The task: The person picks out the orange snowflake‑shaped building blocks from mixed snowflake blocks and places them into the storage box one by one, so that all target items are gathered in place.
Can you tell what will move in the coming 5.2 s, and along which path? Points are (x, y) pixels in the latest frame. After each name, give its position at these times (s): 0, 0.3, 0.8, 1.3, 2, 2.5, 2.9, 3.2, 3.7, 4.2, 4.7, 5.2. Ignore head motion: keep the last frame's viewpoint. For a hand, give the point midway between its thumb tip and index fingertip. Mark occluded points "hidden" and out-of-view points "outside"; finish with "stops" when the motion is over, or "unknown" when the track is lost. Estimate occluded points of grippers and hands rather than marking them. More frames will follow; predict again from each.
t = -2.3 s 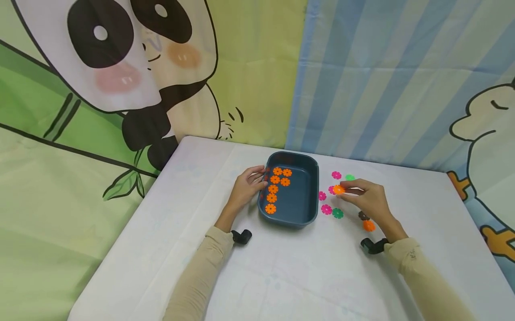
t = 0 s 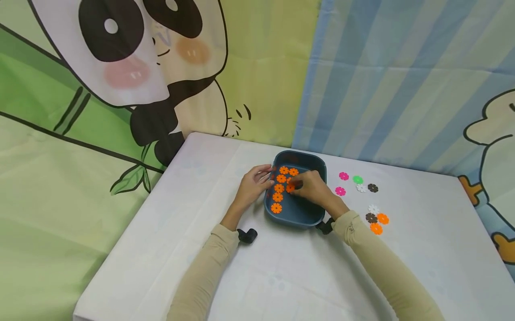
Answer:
orange snowflake block: (383, 218) (383, 218) (383, 218) (383, 218) (383, 218) (383, 218) (383, 218) (384, 218) (385, 217) (385, 217) (383, 210) (361, 197)
right hand: (287, 188) (287, 190) (288, 191) (288, 190) (321, 181) (373, 199) (385, 211) (384, 219) (384, 219) (383, 218) (381, 211) (360, 198)

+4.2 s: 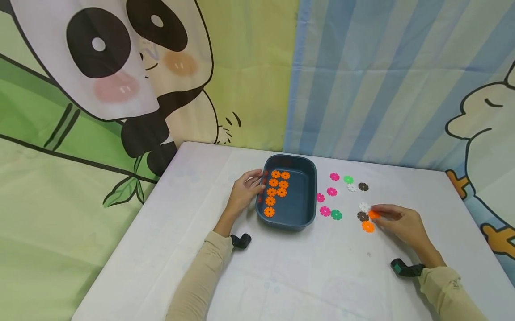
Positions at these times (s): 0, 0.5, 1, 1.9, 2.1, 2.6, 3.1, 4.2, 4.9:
orange snowflake block: (374, 214) (372, 208) (349, 196) (306, 189) (298, 190) (285, 193) (281, 198) (280, 201) (279, 202)
right hand: (373, 215) (371, 209) (348, 197) (304, 189) (296, 191) (281, 195) (277, 199) stops

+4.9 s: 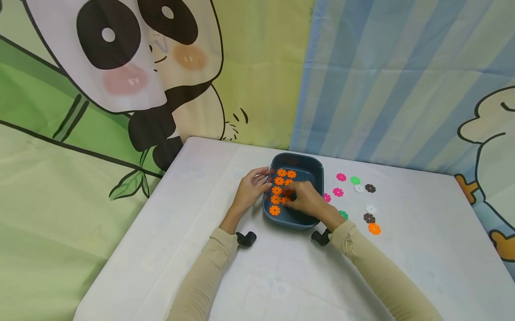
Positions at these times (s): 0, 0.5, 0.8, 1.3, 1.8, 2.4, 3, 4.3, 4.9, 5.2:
orange snowflake block: (374, 228) (374, 228) (374, 228) (374, 228) (374, 228) (375, 228) (376, 229) (342, 203) (313, 201) (298, 203)
right hand: (281, 199) (283, 193) (292, 189) (331, 190) (364, 208) (374, 227) (376, 229) (340, 204) (310, 202) (296, 205)

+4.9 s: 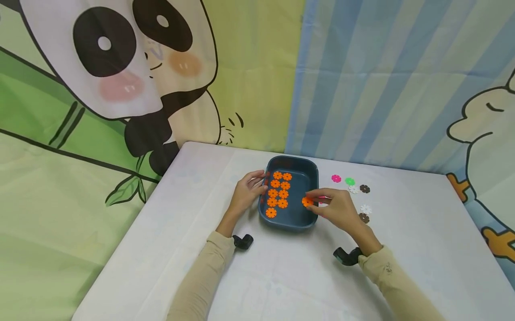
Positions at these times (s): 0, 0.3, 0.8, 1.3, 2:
orange snowflake block: (307, 202) (293, 204) (283, 208) (281, 212) (281, 213)
right hand: (305, 203) (291, 206) (280, 209) (277, 214) (276, 215)

